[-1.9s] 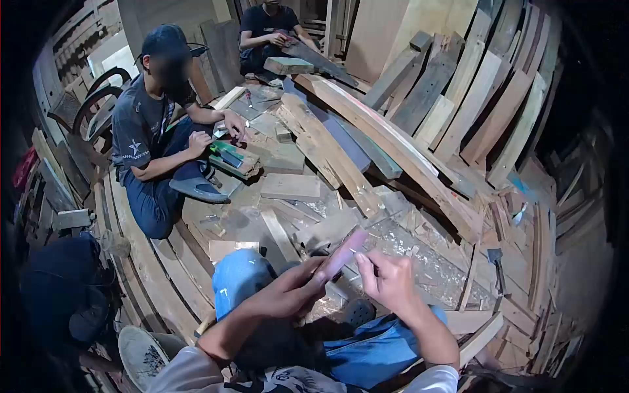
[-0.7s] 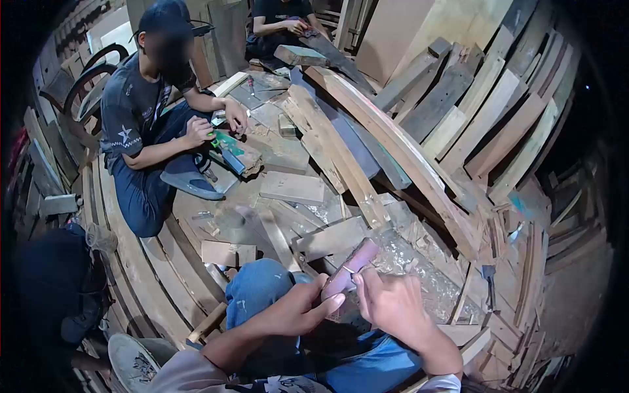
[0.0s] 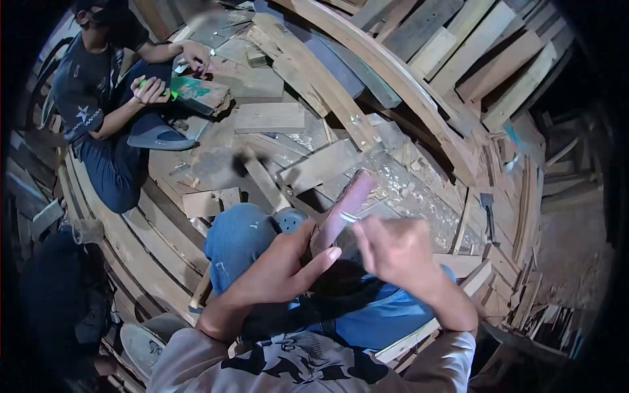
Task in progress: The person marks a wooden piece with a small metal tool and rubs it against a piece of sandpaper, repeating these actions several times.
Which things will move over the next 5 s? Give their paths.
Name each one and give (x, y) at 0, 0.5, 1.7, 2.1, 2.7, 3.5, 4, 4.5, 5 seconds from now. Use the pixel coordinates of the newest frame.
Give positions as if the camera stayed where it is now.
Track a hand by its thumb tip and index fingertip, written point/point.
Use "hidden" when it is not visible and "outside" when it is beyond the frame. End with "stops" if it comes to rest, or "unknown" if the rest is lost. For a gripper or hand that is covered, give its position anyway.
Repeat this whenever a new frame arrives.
thin metal tool: (352, 219) (337, 232) (361, 187) (362, 194) (349, 213) (361, 204) (354, 221) (361, 216) (373, 200)
left hand: (340, 253)/(325, 242) (337, 248)/(324, 236) (331, 251)/(324, 242) (327, 230)/(330, 242) (321, 233)/(327, 247) (323, 233)/(327, 251) (317, 220)/(332, 245) (341, 243)/(347, 223) (341, 241)/(342, 232)
right hand: (358, 227)/(372, 236) (345, 238)/(362, 243) (365, 197)/(381, 211) (366, 202)/(380, 212) (357, 217)/(373, 224) (364, 211)/(376, 221) (360, 228)/(376, 233) (368, 221)/(380, 228) (378, 216)/(386, 223)

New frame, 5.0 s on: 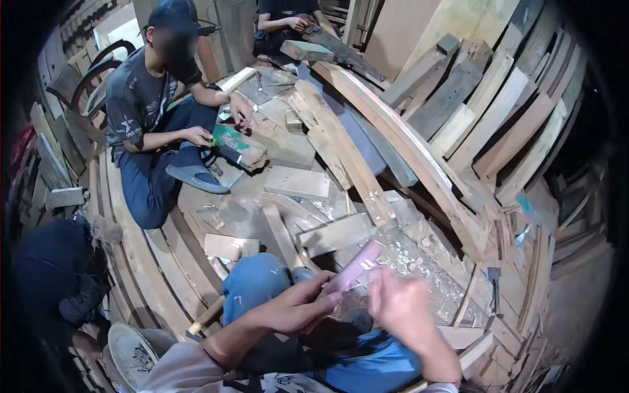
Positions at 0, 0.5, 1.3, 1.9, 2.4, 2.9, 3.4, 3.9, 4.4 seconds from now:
thin metal tool: (371, 266) (370, 260) (368, 257) (365, 266) (365, 265) (340, 285) (354, 272) (380, 256) (358, 272)
right hand: (373, 279)/(380, 285) (372, 271)/(381, 278) (368, 275)/(374, 280) (365, 274)/(373, 282) (360, 282)/(367, 288) (354, 287)/(359, 289) (362, 279)/(367, 288) (376, 276)/(380, 282) (364, 281)/(371, 292)

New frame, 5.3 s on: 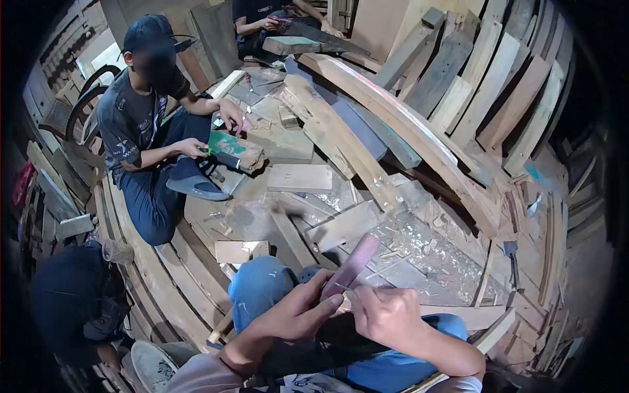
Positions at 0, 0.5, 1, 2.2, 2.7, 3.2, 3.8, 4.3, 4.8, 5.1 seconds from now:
thin metal tool: (343, 288) (357, 269) (375, 249) (358, 275) (350, 282) (357, 261) (349, 274) (346, 276) (368, 245) (356, 261)
right hand: (366, 288)/(366, 292) (367, 282)/(372, 289) (375, 269)/(383, 276) (366, 280)/(372, 286) (357, 287)/(362, 291) (361, 270)/(371, 271) (362, 273)/(369, 281) (359, 282)/(364, 284) (371, 256)/(377, 260) (367, 269)/(372, 277)

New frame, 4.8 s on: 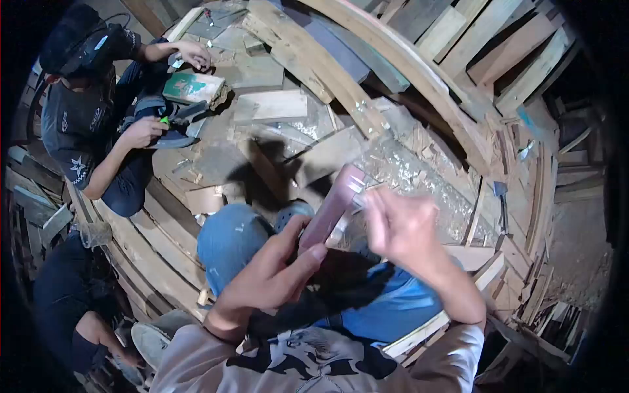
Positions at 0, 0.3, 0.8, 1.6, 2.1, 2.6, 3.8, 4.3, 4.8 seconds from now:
thin metal tool: (360, 189) (344, 209) (332, 229) (352, 207) (332, 225) (352, 198) (359, 195) (342, 214) (348, 205)
left hand: (323, 248)/(324, 233) (323, 252)/(326, 236) (325, 248)/(326, 235) (323, 250)/(327, 236) (326, 248)/(326, 233) (326, 249)/(325, 233) (329, 251)/(322, 225) stops
right hand: (364, 203)/(372, 208) (360, 220)/(367, 231) (354, 229)/(356, 233) (362, 221)/(362, 217) (351, 234)/(360, 242) (363, 206)/(371, 215) (365, 208)/(375, 214) (349, 222)/(359, 228) (357, 213)/(364, 220)

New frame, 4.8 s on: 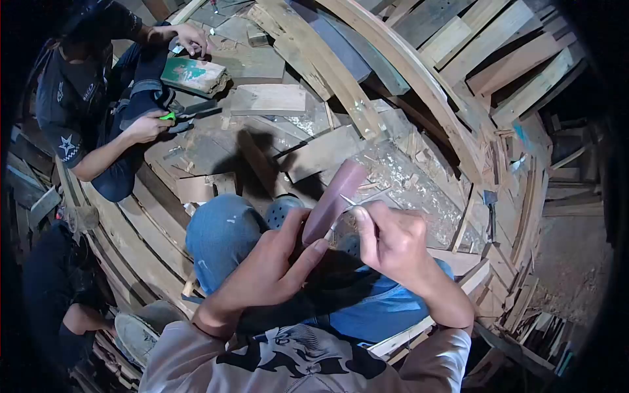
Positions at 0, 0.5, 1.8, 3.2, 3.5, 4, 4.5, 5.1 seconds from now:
thin metal tool: (349, 201) (352, 197) (349, 202) (335, 221) (350, 198) (353, 191) (347, 207) (347, 211)
left hand: (327, 244)/(321, 218) (325, 244)/(322, 224) (314, 234)/(317, 223) (312, 237)/(318, 226) (311, 239)/(315, 226) (315, 237)/(318, 228) (314, 237)/(317, 224) (320, 244)/(323, 230)
right hand: (357, 210)/(363, 217) (358, 205)/(365, 210) (356, 212)/(360, 213) (354, 225)/(353, 203) (358, 215)/(358, 191) (360, 205)/(361, 194) (353, 217)/(363, 234) (355, 221)/(363, 223)

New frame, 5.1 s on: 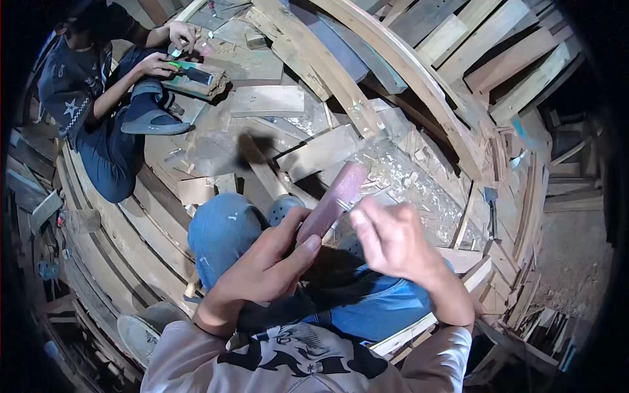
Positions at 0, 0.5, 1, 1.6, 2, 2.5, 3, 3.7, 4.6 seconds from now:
thin metal tool: (345, 205) (328, 221) (339, 197) (332, 217) (352, 192) (331, 220) (342, 207) (329, 219) (331, 213)
right hand: (353, 215)/(361, 217) (340, 223)/(354, 228) (351, 208)/(364, 219) (342, 226)/(355, 232) (358, 199)/(374, 209) (343, 224)/(349, 228) (350, 215)/(361, 216) (338, 227)/(356, 239) (340, 221)/(360, 235)

